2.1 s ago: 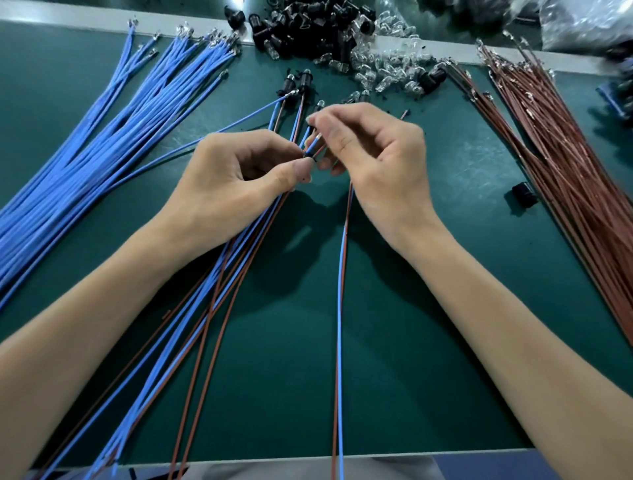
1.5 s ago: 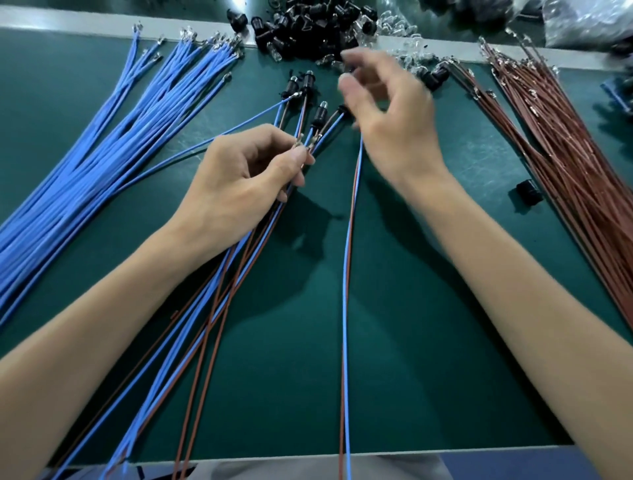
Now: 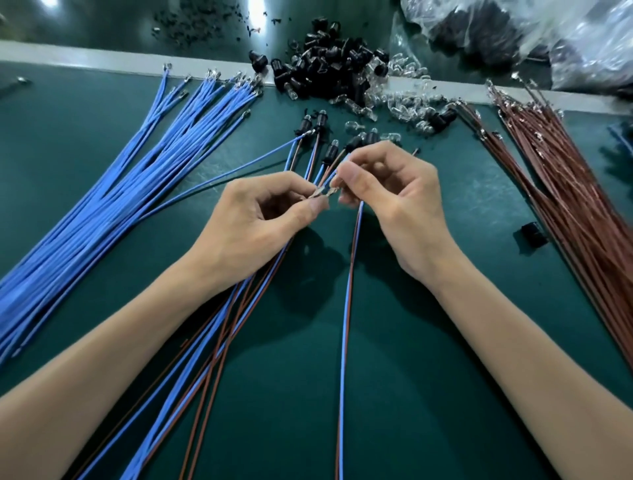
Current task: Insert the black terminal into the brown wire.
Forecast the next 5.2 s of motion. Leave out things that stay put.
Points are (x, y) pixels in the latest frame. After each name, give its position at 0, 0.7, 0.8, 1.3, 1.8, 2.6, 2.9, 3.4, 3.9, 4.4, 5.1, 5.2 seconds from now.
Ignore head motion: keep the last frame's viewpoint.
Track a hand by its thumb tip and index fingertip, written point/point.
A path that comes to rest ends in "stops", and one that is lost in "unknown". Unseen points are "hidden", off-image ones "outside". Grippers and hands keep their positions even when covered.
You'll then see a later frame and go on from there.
blue and brown wire pair with black socket: (229, 302) (219, 304) (219, 302) (221, 296) (224, 286) (236, 283) (242, 270) (238, 274) (239, 276) (250, 268) stops
small clear bulb: (333, 189) (319, 193) (318, 192) (321, 190) (318, 191) (322, 188) (327, 191) (333, 189) (329, 196) stops
left hand: (328, 201)/(324, 211) (326, 198)/(325, 211) (322, 200)/(320, 211) (314, 193)/(324, 210) (313, 193)/(322, 213) (332, 191)/(325, 212) (325, 178)/(329, 197) (316, 182)/(322, 192) (320, 187)/(327, 193) (320, 181)/(330, 194) (325, 193)/(321, 210) (330, 197)/(318, 213)
right hand: (337, 170)/(341, 171) (322, 188)/(321, 178) (319, 195)/(320, 183) (319, 199)/(318, 177) (324, 193)/(320, 186) (325, 192)/(323, 180) (332, 187)/(323, 181) (332, 187)/(335, 172) (326, 189)/(331, 183) (326, 195)/(329, 175) (321, 200)/(324, 179) (320, 202)/(324, 181)

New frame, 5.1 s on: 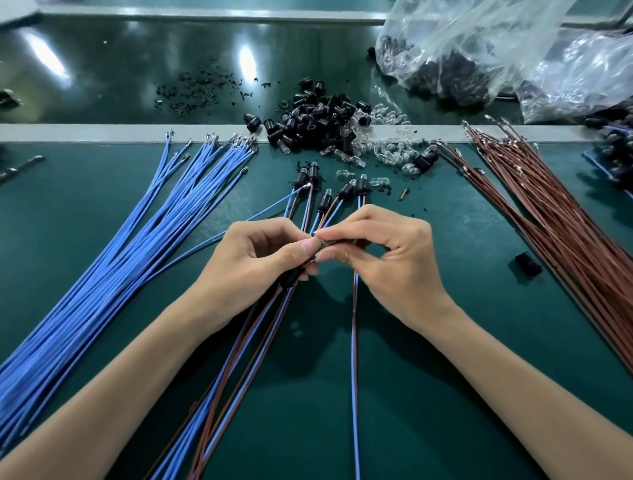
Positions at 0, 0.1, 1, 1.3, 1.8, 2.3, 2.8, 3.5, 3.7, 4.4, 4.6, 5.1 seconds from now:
blue and brown wire pair with black socket: (253, 322) (254, 319) (259, 306) (261, 308) (259, 314) (259, 327) (258, 330) (240, 317) (243, 306) (251, 305) (249, 311) (250, 314)
small clear bulb: (325, 243) (324, 245) (324, 246) (327, 251) (324, 258) (322, 257) (326, 256) (355, 231) (355, 230) (349, 232) (348, 237) (353, 247)
left hand: (320, 243)/(319, 259) (325, 247)/(316, 262) (320, 258)/(322, 277) (324, 266)/(321, 280) (322, 271)/(319, 279) (324, 275)/(312, 284) (323, 273)/(317, 286) (334, 280)/(318, 283) (327, 273)/(323, 262) (325, 251)/(330, 268) (330, 271)/(324, 273) (334, 274)/(326, 276)
right hand: (318, 248)/(319, 228) (317, 251)/(319, 230) (317, 254)/(317, 242) (317, 259)/(315, 248) (313, 268)/(318, 258) (315, 264)/(305, 245) (311, 264)/(310, 248) (347, 228)/(346, 227) (345, 232)/(345, 231) (337, 239)/(344, 235) (339, 235)/(342, 234) (328, 251)/(331, 243)

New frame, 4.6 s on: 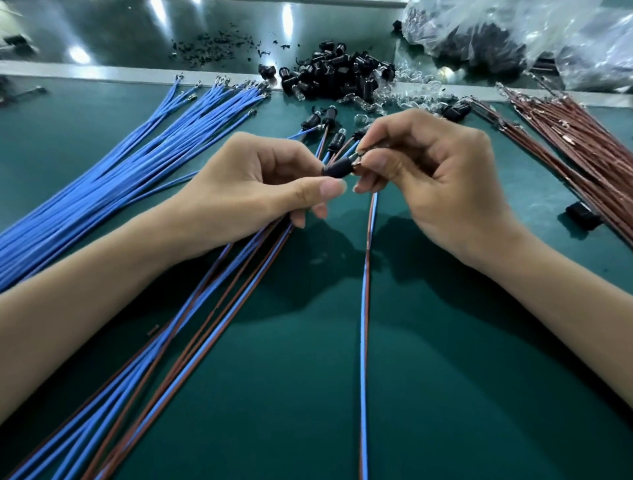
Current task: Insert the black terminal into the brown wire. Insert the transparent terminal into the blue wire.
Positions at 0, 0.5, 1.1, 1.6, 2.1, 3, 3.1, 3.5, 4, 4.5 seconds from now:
small clear bulb: (366, 155) (371, 169) (378, 184) (370, 205) (369, 201) (368, 196) stops
black plastic socket: hidden hidden hidden hidden hidden hidden hidden hidden (285, 113) (316, 112)
left hand: (343, 187)/(334, 196) (347, 191)/(336, 203) (345, 190)/(337, 217) (338, 196)/(314, 226) (330, 191)/(302, 218) (248, 127)/(246, 135) (252, 131)/(248, 138) (251, 134)/(251, 144) (298, 133)/(278, 65) (300, 139)/(309, 109)
right hand: (356, 149)/(361, 136) (341, 171)/(345, 152) (334, 197)/(320, 169) (329, 213)/(343, 202) (329, 203)/(346, 199) (406, 81)/(392, 64) (383, 101)/(378, 92) (392, 89)/(379, 78) (278, 95)/(292, 101) (506, 159)/(518, 163)

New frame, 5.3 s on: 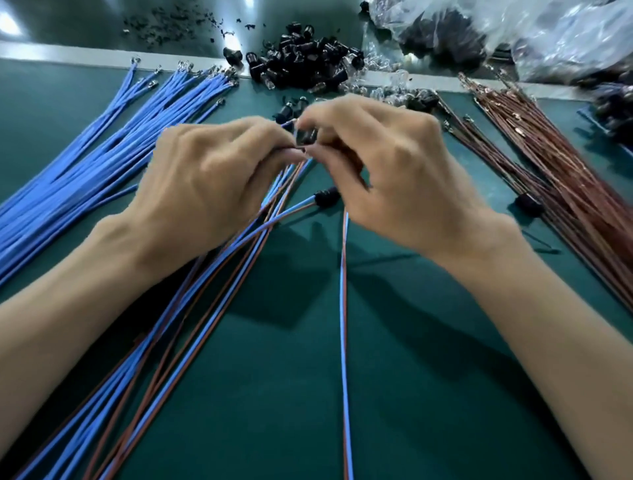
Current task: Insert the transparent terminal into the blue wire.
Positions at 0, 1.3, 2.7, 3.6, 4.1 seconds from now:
black plastic socket: (297, 148) (276, 158) (286, 161) (289, 168) (275, 147)
single brown wire: (309, 148) (379, 108) (393, 100) (358, 129) (359, 122)
left hand: (297, 137)/(285, 135) (292, 173)/(301, 134) (293, 168)/(288, 160) (297, 173)/(294, 157) (275, 145)/(278, 127)
right hand: (318, 138)/(309, 123) (335, 148)/(337, 137) (350, 118)/(358, 116) (358, 114)/(364, 123) (373, 103)/(377, 115)

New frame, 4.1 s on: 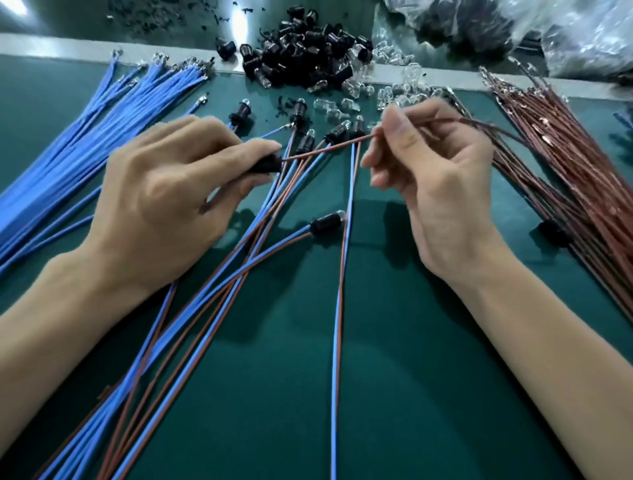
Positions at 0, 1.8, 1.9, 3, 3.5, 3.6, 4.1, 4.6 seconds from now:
black plastic socket: (265, 164) (279, 182) (271, 182) (289, 197) (297, 174) (295, 172) (286, 159) (273, 155)
single brown wire: (361, 139) (312, 177) (305, 178) (311, 191) (318, 170) (318, 168) (308, 155) (298, 151)
single blue wire: (84, 201) (353, 130) (402, 127) (435, 144) (428, 122) (441, 116) (440, 120) (432, 126)
left hand: (264, 163)/(269, 140) (284, 179)/(275, 167) (280, 182)/(270, 171) (290, 198)/(287, 187) (302, 177)/(294, 169) (301, 176)/(292, 167) (291, 159)/(283, 154) (282, 153)/(273, 150)
right hand: (378, 116)/(382, 133) (403, 101)/(382, 97) (435, 120)/(421, 118) (335, 158)/(337, 157) (423, 112)/(408, 125) (447, 106)/(427, 118) (461, 111)/(437, 121) (443, 111)/(419, 128)

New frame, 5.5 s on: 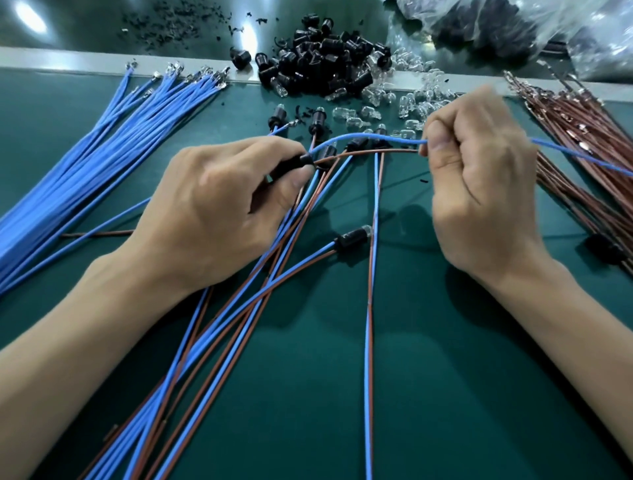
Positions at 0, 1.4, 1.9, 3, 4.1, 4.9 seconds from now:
black plastic socket: (292, 166) (316, 180) (327, 192) (316, 184) (311, 178) (313, 163)
single brown wire: (318, 161) (336, 180) (345, 192) (338, 183) (335, 178) (341, 167)
single blue wire: (465, 140) (518, 152) (521, 151) (509, 150) (508, 149) (512, 145)
left hand: (305, 163)/(299, 157) (322, 179)/(322, 164) (330, 189)/(330, 178) (322, 181)/(318, 165) (326, 193)/(314, 161) (326, 174)/(308, 131)
right hand: (441, 127)/(426, 146) (373, 162)/(365, 164) (378, 170)/(375, 180) (365, 163)/(365, 168) (363, 159)/(358, 169) (378, 148)/(369, 166)

